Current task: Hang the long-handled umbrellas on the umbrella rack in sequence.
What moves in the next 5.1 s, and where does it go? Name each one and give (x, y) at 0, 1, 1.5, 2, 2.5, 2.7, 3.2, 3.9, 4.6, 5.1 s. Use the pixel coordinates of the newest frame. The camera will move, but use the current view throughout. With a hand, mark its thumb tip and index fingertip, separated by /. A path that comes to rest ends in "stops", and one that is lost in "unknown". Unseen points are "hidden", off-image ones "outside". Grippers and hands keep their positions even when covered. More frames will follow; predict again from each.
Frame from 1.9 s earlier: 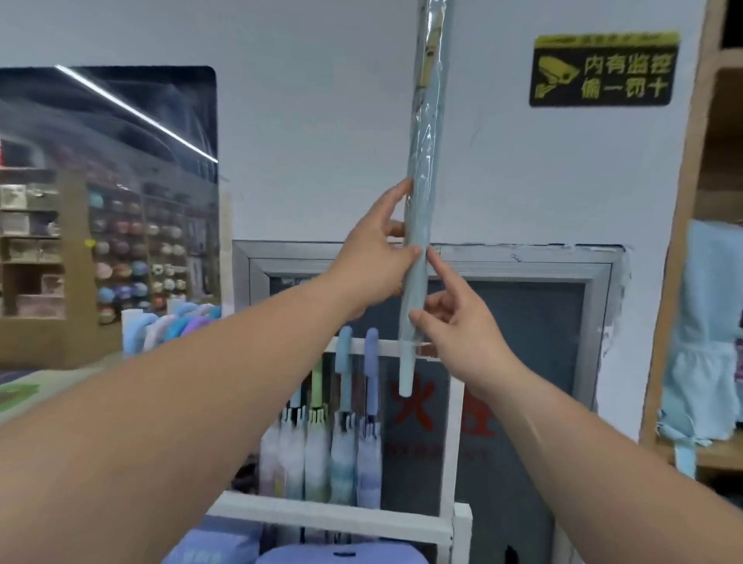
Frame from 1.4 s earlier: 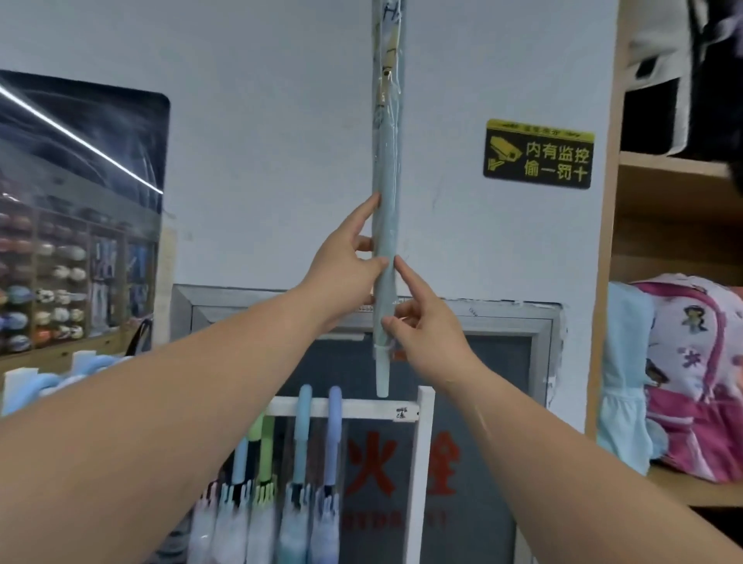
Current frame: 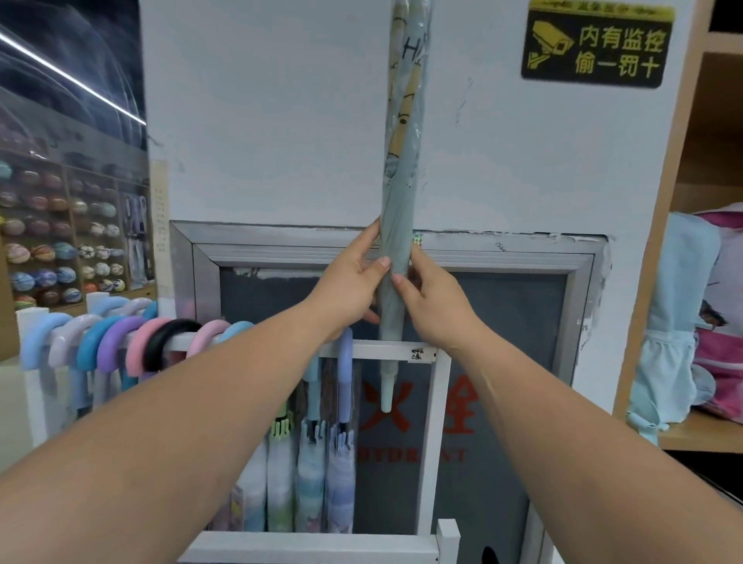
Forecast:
mint green long-handled umbrella in plastic sleeve: (403, 128) (387, 186) (377, 247) (387, 305) (373, 369) (373, 375) (376, 388) (380, 464) (369, 497) (375, 498)
left hand: (388, 260)/(388, 213) (385, 297)/(388, 242) (377, 249)/(373, 214) (386, 297)/(392, 266) (378, 307)/(380, 275) (380, 322)/(382, 295) (376, 335)/(384, 309) (364, 300)/(375, 309) (357, 330)/(363, 327) (347, 331)/(347, 324)
right hand: (394, 273)/(389, 242) (385, 257)/(407, 192) (387, 303)/(393, 239) (390, 280)/(397, 244) (421, 219)/(408, 215) (407, 190)/(405, 176) (385, 186)/(388, 162) (381, 307)/(381, 275) (357, 375)/(363, 348) (361, 366)/(381, 351)

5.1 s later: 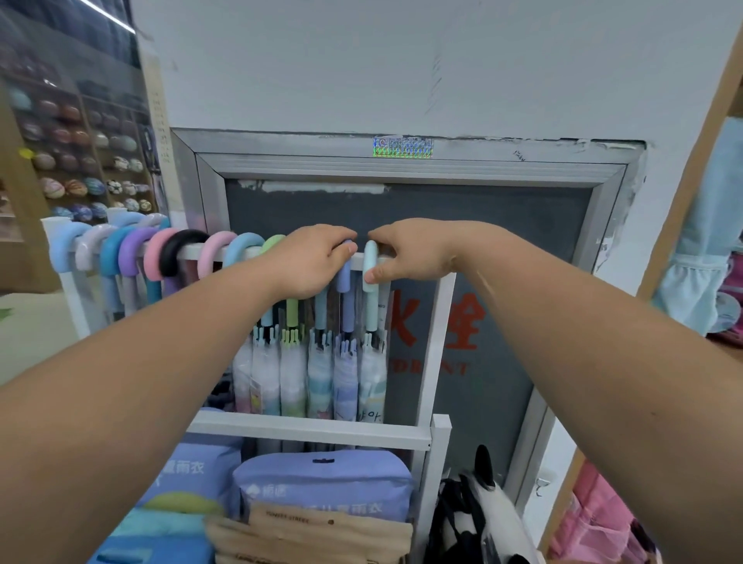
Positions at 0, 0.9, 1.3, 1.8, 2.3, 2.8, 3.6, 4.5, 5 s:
left hand: (351, 243)/(352, 238) outside/(581, 465) unknown
right hand: (364, 276)/(385, 264) outside unknown

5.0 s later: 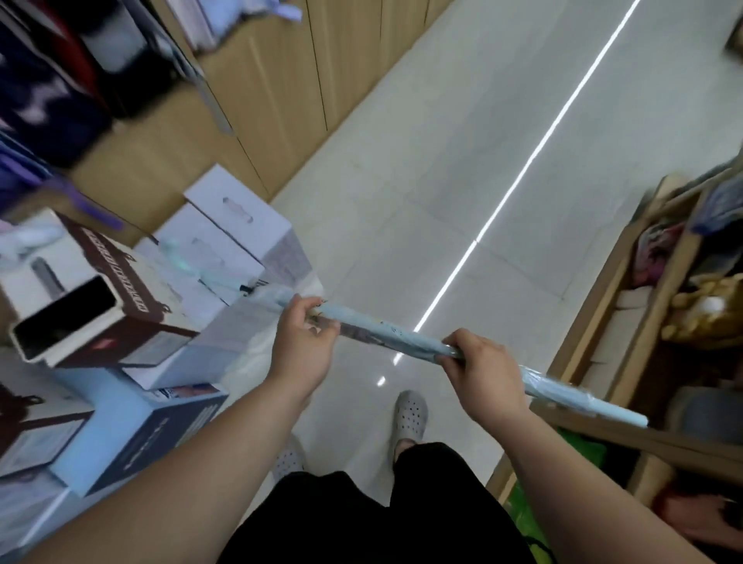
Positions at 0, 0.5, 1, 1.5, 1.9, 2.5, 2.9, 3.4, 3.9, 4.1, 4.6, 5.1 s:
mint green long-handled umbrella in plastic sleeve: (360, 326) (145, 271) outside hidden hidden hidden hidden hidden hidden hidden hidden hidden
left hand: (334, 316)/(324, 296) (245, 309)/(135, 291) unknown
right hand: (443, 355)/(446, 352) (332, 316)/(339, 310) outside unknown

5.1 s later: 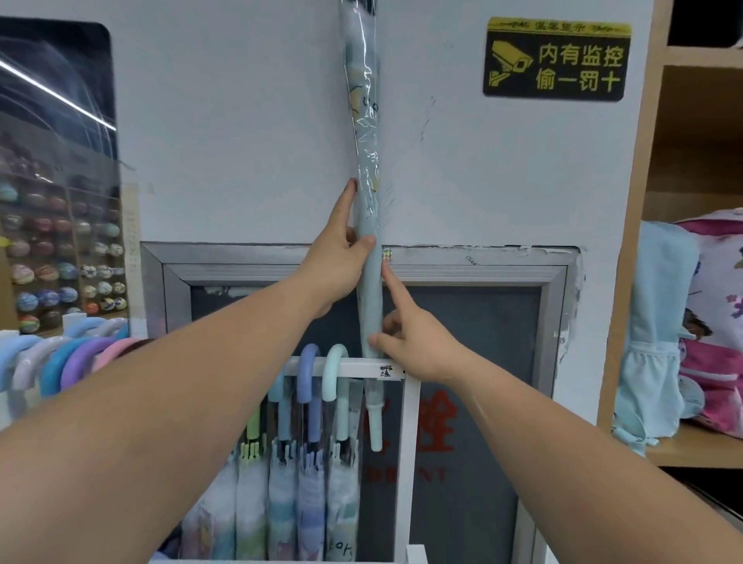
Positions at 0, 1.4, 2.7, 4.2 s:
mint green long-handled umbrella in plastic sleeve: (366, 128) (380, 298) (372, 418) (377, 524)
left hand: (371, 235)/(353, 178) (380, 294)/(381, 250) (376, 333)/(383, 318) (351, 343)/(356, 338)
right hand: (371, 331)/(384, 256) (390, 269)/(400, 232) (394, 222)/(388, 210) (379, 384)/(374, 346)

